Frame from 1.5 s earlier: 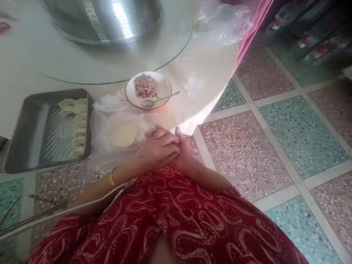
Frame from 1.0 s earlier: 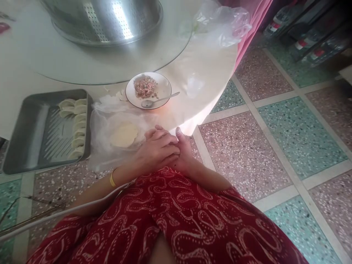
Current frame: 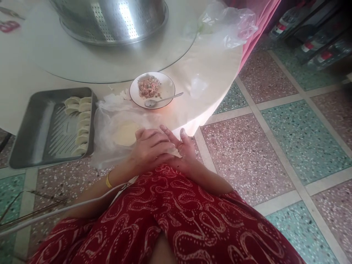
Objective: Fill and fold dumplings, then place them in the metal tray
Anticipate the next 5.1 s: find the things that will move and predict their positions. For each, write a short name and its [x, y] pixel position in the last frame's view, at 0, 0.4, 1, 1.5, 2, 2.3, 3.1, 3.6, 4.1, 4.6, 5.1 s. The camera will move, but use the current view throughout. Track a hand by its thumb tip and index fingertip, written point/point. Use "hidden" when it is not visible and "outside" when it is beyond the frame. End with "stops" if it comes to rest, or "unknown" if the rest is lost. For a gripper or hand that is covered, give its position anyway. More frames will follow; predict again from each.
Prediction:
left hand: [173, 152]/[172, 149] [167, 148]/[166, 151] [168, 149]/[168, 151] [165, 147]/[162, 149] [164, 147]/[162, 148] [163, 147]/[162, 147] [166, 146]/[166, 148] [169, 148]/[170, 149] [172, 152]/[174, 151] [176, 154]/[176, 155] [178, 155]/[178, 156]

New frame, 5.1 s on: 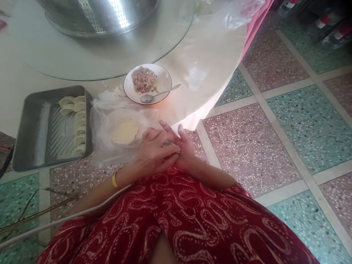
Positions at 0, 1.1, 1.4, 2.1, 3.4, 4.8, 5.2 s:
folded dumpling: hidden [174, 150] [174, 151] [169, 147] [167, 146] stops
left hand: [177, 152]/[177, 152] [173, 149]/[175, 151] [175, 150]/[176, 151] [163, 147]/[162, 150] [156, 146]/[158, 147] [162, 148]/[163, 136] [161, 149]/[165, 140]

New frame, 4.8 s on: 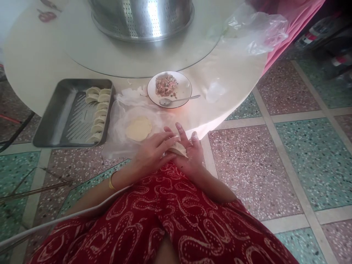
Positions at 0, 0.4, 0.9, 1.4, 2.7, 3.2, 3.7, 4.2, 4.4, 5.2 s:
folded dumpling: [178, 150] [176, 150] [176, 150] hidden [87, 112] [86, 110] [88, 107] stops
left hand: [174, 151]/[178, 140] [173, 151]/[178, 144] [176, 154]/[179, 147] [149, 151]/[158, 144] [91, 110]/[97, 108] [90, 107]/[95, 106] [88, 110]/[89, 103] [84, 109]/[82, 102] [112, 125]/[114, 128] [136, 138]/[136, 139]
right hand: [191, 131]/[176, 124] [185, 133]/[172, 125] [183, 131]/[169, 124] unknown

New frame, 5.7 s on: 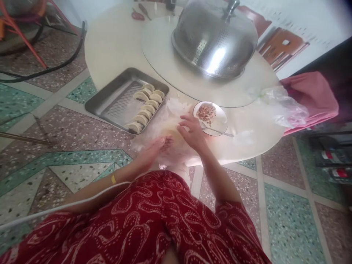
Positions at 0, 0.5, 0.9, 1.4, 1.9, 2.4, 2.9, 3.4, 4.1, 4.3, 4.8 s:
round dumpling wrapper: [174, 137] [176, 144] [189, 163] [187, 151] [191, 148] [191, 150] [192, 151] [193, 152] [196, 157] [197, 157] [192, 148]
left hand: [165, 136]/[172, 137] [168, 125]/[188, 130] [186, 137]/[206, 155] [183, 135]/[198, 142] [186, 132]/[198, 135] [187, 134]/[199, 138] [186, 135]/[200, 139] [185, 136]/[201, 142] [192, 142]/[205, 146] [193, 142]/[205, 146] [188, 136]/[198, 138]
right hand: [178, 126]/[176, 129] [183, 152]/[177, 149] [191, 151]/[188, 151] [211, 145]/[208, 145] [200, 154]/[199, 157] [201, 155]/[200, 156] [205, 156]/[201, 157] [208, 157]/[206, 154] [203, 158]/[202, 159] [205, 157]/[202, 156] [230, 132]/[228, 131]

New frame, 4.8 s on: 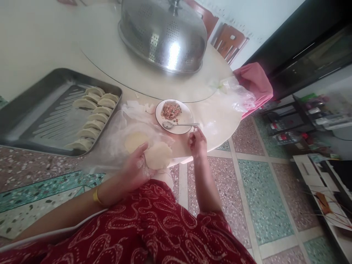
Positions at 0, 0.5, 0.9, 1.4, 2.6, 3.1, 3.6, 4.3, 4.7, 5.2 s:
metal spoon: [179, 125] [182, 120] [178, 117] [174, 120] [188, 123] [183, 123] [189, 126] [180, 126] [180, 124] [189, 131]
left hand: [151, 143]/[165, 142] [148, 142]/[163, 141] [145, 143]/[160, 140] [141, 145]/[157, 141] [147, 144]/[163, 141] stops
right hand: [195, 129]/[194, 127] [194, 124]/[192, 125] [186, 119]/[182, 117] [180, 123]/[175, 122] [195, 128]/[191, 124] [190, 129]/[185, 125] [196, 130]/[191, 127] [186, 134]/[180, 131] [188, 130]/[181, 127] [197, 134]/[191, 132]

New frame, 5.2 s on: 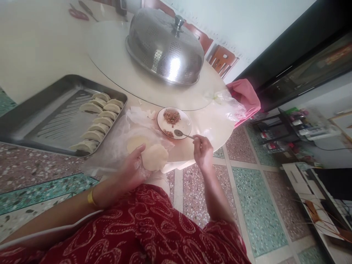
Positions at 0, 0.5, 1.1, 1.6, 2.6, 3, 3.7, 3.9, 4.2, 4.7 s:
round dumpling wrapper: [155, 157] [154, 151] [153, 138] [153, 145] [156, 149] [155, 149] [155, 150] [155, 149] [154, 144] [155, 146]
metal spoon: [188, 136] [180, 132] [172, 139] [173, 149] [189, 143] [178, 126] [180, 128] [177, 131] [178, 133] [175, 147]
left hand: [149, 145]/[163, 144] [149, 140]/[163, 140] [144, 129]/[159, 128] [142, 136]/[158, 135] [148, 139]/[162, 139] [147, 140]/[162, 140] [147, 140]/[160, 141] [147, 140]/[160, 140] [146, 135]/[158, 135] [145, 136]/[160, 135]
right hand: [196, 139]/[190, 137] [191, 132]/[185, 133] [188, 145]/[182, 143] [196, 164]/[191, 161] [206, 160]/[202, 157] [183, 133]/[178, 130] [191, 132]/[186, 130] [189, 133]/[184, 133] [197, 136]/[191, 137] [198, 160]/[192, 157]

